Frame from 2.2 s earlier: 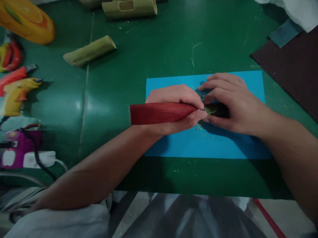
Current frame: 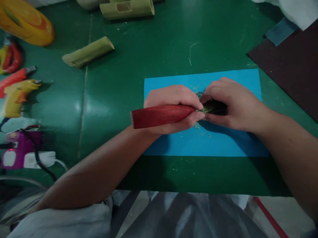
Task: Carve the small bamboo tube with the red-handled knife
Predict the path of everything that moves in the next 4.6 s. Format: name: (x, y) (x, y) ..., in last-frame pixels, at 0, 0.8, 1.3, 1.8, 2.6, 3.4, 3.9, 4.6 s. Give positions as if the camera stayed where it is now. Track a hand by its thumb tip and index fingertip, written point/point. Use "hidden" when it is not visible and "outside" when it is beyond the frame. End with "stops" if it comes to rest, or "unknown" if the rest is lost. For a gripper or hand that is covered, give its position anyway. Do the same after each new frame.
red-handled knife: (167, 114) (167, 113) (166, 113) (149, 113) (152, 114) (167, 111) (159, 116) (168, 111)
small scored green bamboo tube: (207, 108) (200, 110) (206, 108) (200, 110) (201, 110) (207, 107) (202, 110) (208, 107)

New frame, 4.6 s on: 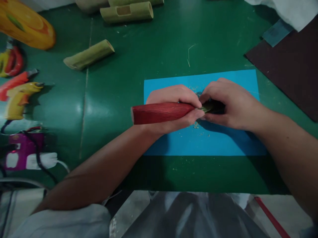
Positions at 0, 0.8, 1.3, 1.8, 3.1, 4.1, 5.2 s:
red-handled knife: (167, 112) (167, 112) (166, 110) (149, 112) (149, 110) (149, 105) (152, 111)
small scored green bamboo tube: (206, 107) (206, 106) (205, 108) (199, 110) stops
left hand: (206, 112)/(201, 112) (206, 116)/(202, 113) (204, 107)/(200, 109) (198, 110)/(195, 112) (190, 105)/(183, 110) (193, 105)/(182, 110) (194, 111)/(185, 116)

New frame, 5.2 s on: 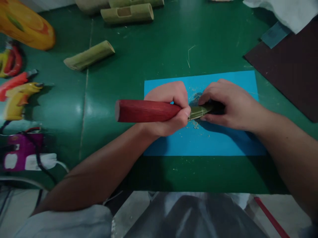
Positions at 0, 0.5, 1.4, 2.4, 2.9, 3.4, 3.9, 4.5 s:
red-handled knife: (153, 111) (159, 113) (158, 123) (166, 106) (168, 112) (156, 116) (170, 113) (158, 113)
left hand: (194, 112)/(185, 116) (202, 112)/(196, 113) (206, 123)/(189, 121) (204, 110)/(196, 107) (200, 113)/(198, 112) (189, 109)/(184, 115) (200, 110)/(199, 112) (193, 108)/(186, 115)

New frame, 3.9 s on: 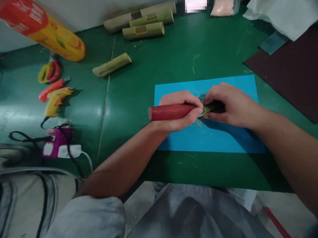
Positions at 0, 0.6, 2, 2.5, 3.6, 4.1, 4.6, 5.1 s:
red-handled knife: (176, 111) (167, 111) (165, 107) (164, 107) (163, 104) stops
left hand: (202, 109)/(201, 111) (196, 107)/(190, 113) (191, 101)/(191, 107) (191, 102)/(190, 108) (192, 99)/(191, 106) stops

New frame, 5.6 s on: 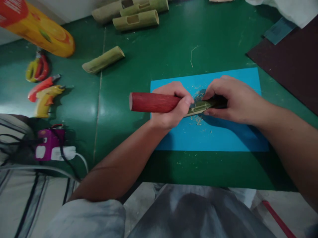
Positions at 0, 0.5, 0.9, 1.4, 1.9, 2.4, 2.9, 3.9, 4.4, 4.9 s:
red-handled knife: (161, 103) (161, 103) (157, 100) (162, 99) (162, 101) (156, 104) (173, 104) (163, 105) (174, 106) (174, 105)
left hand: (193, 98)/(191, 105) (192, 96)/(190, 104) (189, 94)/(189, 104) (194, 93)/(195, 102) (194, 98)/(191, 105) (188, 93)/(188, 103) (201, 101)/(200, 103) (195, 98)/(193, 104) (205, 105)/(202, 105) (203, 103)/(199, 106)

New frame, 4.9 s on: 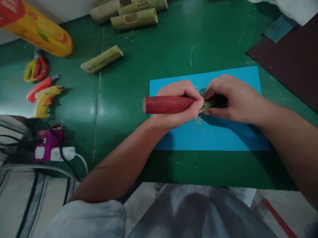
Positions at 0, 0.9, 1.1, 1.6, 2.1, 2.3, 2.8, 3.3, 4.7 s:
red-handled knife: (173, 104) (175, 108) (176, 107) (162, 104) (158, 102) (170, 102) (170, 102) (161, 102) (165, 101)
left hand: (203, 102)/(199, 105) (207, 105)/(204, 107) (205, 104)/(204, 106) (197, 101)/(188, 106) (191, 96)/(188, 102) (201, 100)/(197, 103) (201, 100)/(195, 104) (195, 94)/(190, 101) (196, 95)/(191, 100)

